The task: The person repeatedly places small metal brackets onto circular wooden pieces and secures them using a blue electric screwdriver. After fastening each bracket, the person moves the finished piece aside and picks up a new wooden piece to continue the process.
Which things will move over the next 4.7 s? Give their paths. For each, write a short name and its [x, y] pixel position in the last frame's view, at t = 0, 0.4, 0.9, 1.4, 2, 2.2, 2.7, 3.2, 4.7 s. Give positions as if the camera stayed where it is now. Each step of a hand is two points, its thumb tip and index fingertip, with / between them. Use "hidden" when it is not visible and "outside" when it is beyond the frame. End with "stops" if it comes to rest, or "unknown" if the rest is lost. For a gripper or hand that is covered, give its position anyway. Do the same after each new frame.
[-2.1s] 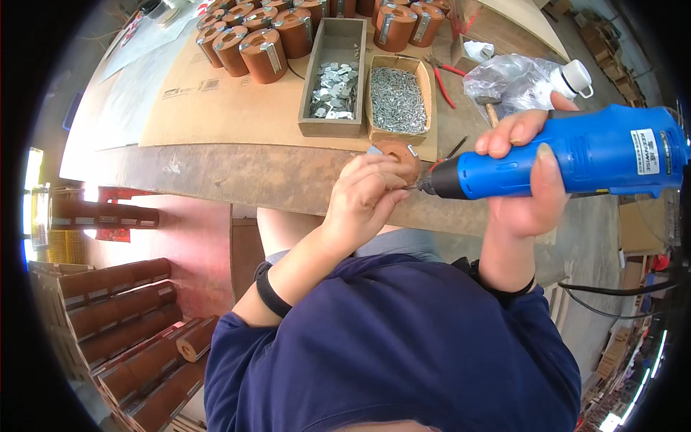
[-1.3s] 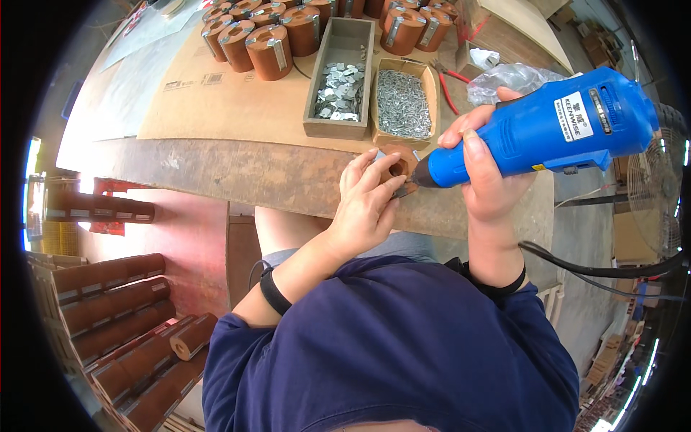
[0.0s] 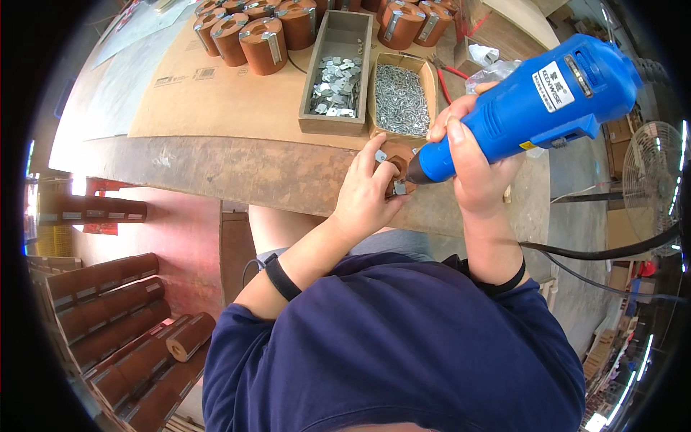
blue electric screwdriver: [516, 116] [523, 125] [536, 158] [528, 144] [528, 136] [526, 132] [524, 180] [491, 189] [490, 189]
left hand: [400, 198]/[396, 175] [399, 197]/[394, 173] [399, 198]/[392, 176] [403, 197]/[390, 175] [403, 198]/[393, 178] [403, 196]/[395, 177] [372, 205]/[384, 178] [393, 195]/[399, 172] [372, 149]/[381, 141]
right hand: [449, 124]/[478, 84] [477, 123]/[497, 83] [539, 147]/[538, 120] [494, 131]/[515, 102] [463, 135]/[496, 96] [455, 138]/[489, 94] [533, 163]/[528, 156] [493, 172]/[490, 176] [494, 172]/[490, 176]

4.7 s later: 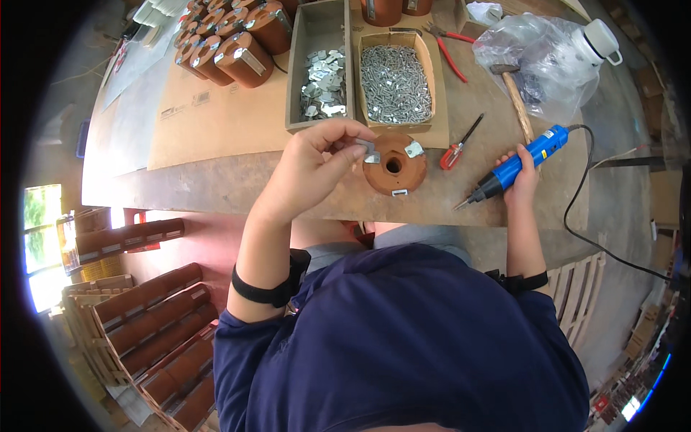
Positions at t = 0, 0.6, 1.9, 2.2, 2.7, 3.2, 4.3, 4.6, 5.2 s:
blue electric screwdriver: [518, 166] [519, 164] [521, 164] [521, 165] [520, 165] [520, 162] [577, 212] [581, 213] [572, 151]
small metal bracket: [365, 145] hidden [400, 188] [399, 188] [399, 188] [399, 188] [399, 188] [399, 188] [409, 185]
small silver screw: hidden hidden hidden hidden hidden [395, 86] [398, 217] [403, 218] [410, 184]
left hand: [359, 152]/[367, 141] [385, 188]/[399, 184] [395, 200]/[395, 178] [389, 143]/[381, 112] [387, 107]/[384, 99] [391, 94]/[390, 95] [390, 217]/[393, 211] [394, 215]/[402, 218] [394, 193]/[405, 177]
right hand: [520, 146]/[517, 151] [520, 144]/[517, 149] [520, 145]/[518, 150] [521, 146]/[518, 151] [518, 146]/[515, 150] [518, 145]/[515, 150] [618, 226]/[610, 123] [621, 233]/[615, 122] [520, 141]/[554, 57]

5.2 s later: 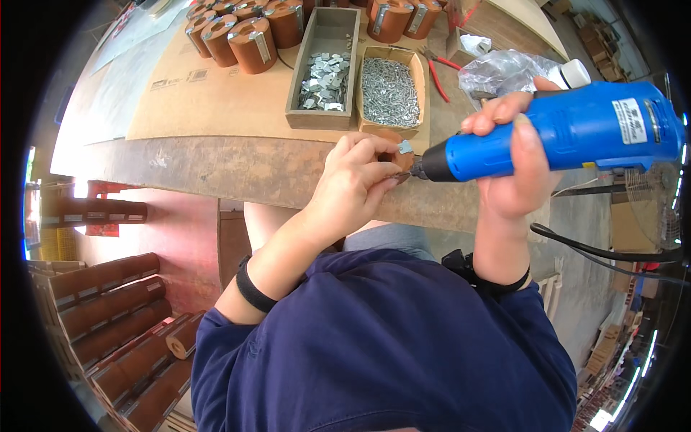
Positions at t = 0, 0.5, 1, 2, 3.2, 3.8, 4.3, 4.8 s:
blue electric screwdriver: [548, 135] [528, 117] [519, 113] [511, 108] [484, 162] [475, 161] [477, 156] [477, 156]
left hand: [385, 182]/[397, 168] [373, 189]/[392, 169] [395, 193]/[390, 162] [392, 191]/[385, 169] [386, 198]/[383, 154] [385, 193]/[374, 139] [386, 194]/[369, 144] [388, 192]/[389, 166]
right hand: [514, 123]/[538, 75] [463, 117]/[496, 70] [442, 118]/[477, 75] [455, 115]/[481, 70] [469, 159]/[483, 155] [465, 158]/[481, 154] [439, 153]/[438, 139] [411, 166]/[414, 157]

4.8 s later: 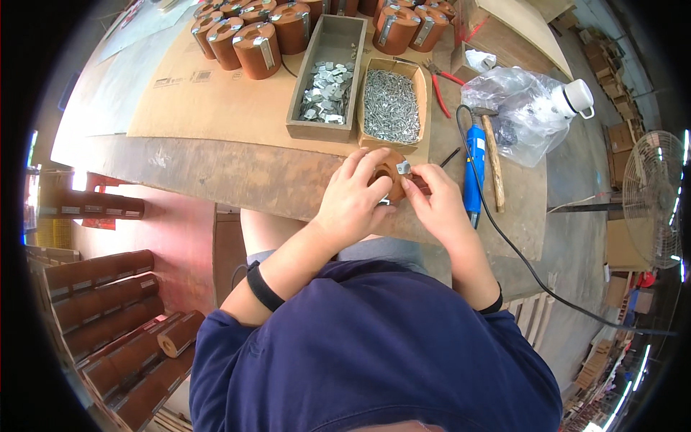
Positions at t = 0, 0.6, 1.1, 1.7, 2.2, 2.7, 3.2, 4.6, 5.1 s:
brown wooden cylinder with metal strips: [382, 177] [358, 176] [380, 189] [380, 190] [381, 190] [378, 190] [375, 195] [314, 24] outside
red-handled manual screwdriver: [434, 173] [434, 174] [474, 178] [434, 195] [419, 198] [410, 194] [411, 180] [443, 166] [445, 164]
left hand: [384, 207]/[386, 182] [363, 200]/[355, 179] [380, 223]/[380, 200] unknown
right hand: [408, 182]/[412, 174] [423, 191]/[428, 170] [504, 167]/[501, 154] [480, 173]/[449, 182] [436, 180]/[424, 183] [417, 165]/[409, 179] [398, 198]/[404, 200] [420, 171]/[427, 170] [417, 172]/[427, 168]

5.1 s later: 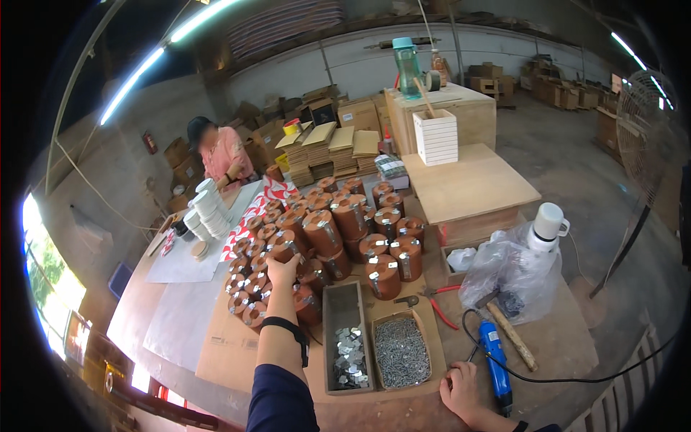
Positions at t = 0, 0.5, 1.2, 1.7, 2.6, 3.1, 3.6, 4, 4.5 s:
brown wooden cylinder with metal strips: hidden hidden hidden outside outside [381, 425] [402, 414] [403, 412] [407, 410]
red-handled manual screwdriver: [464, 366] [458, 363] [458, 372] [458, 372] [458, 372] [458, 372] [458, 372] [455, 368] [449, 358]
left hand: [299, 255]/[275, 258] [282, 330]/[254, 306] unknown
right hand: [445, 381]/[451, 376] [443, 378]/[447, 371] outside outside outside [481, 404]/[479, 401] [482, 373]/[489, 354] [456, 381]/[452, 372] [477, 374]/[475, 368]

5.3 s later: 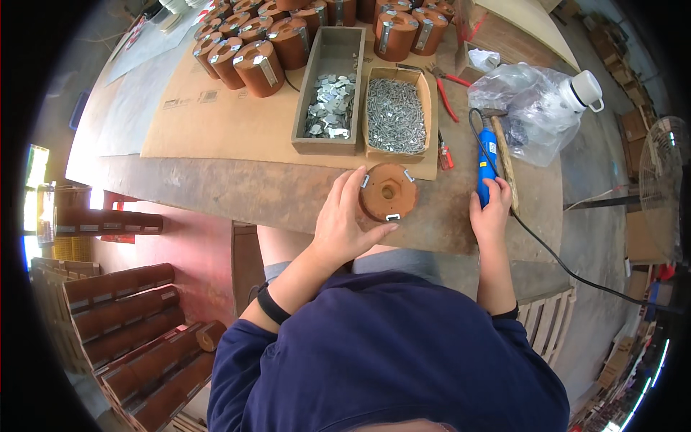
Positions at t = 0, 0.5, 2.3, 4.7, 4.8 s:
left hand: [388, 226]/[364, 169] [388, 217]/[371, 169] [383, 212]/[395, 205] [399, 132]/[400, 112] [398, 128]/[395, 115]
right hand: [475, 195]/[487, 179] [472, 178]/[498, 162] [469, 177]/[490, 164] stops

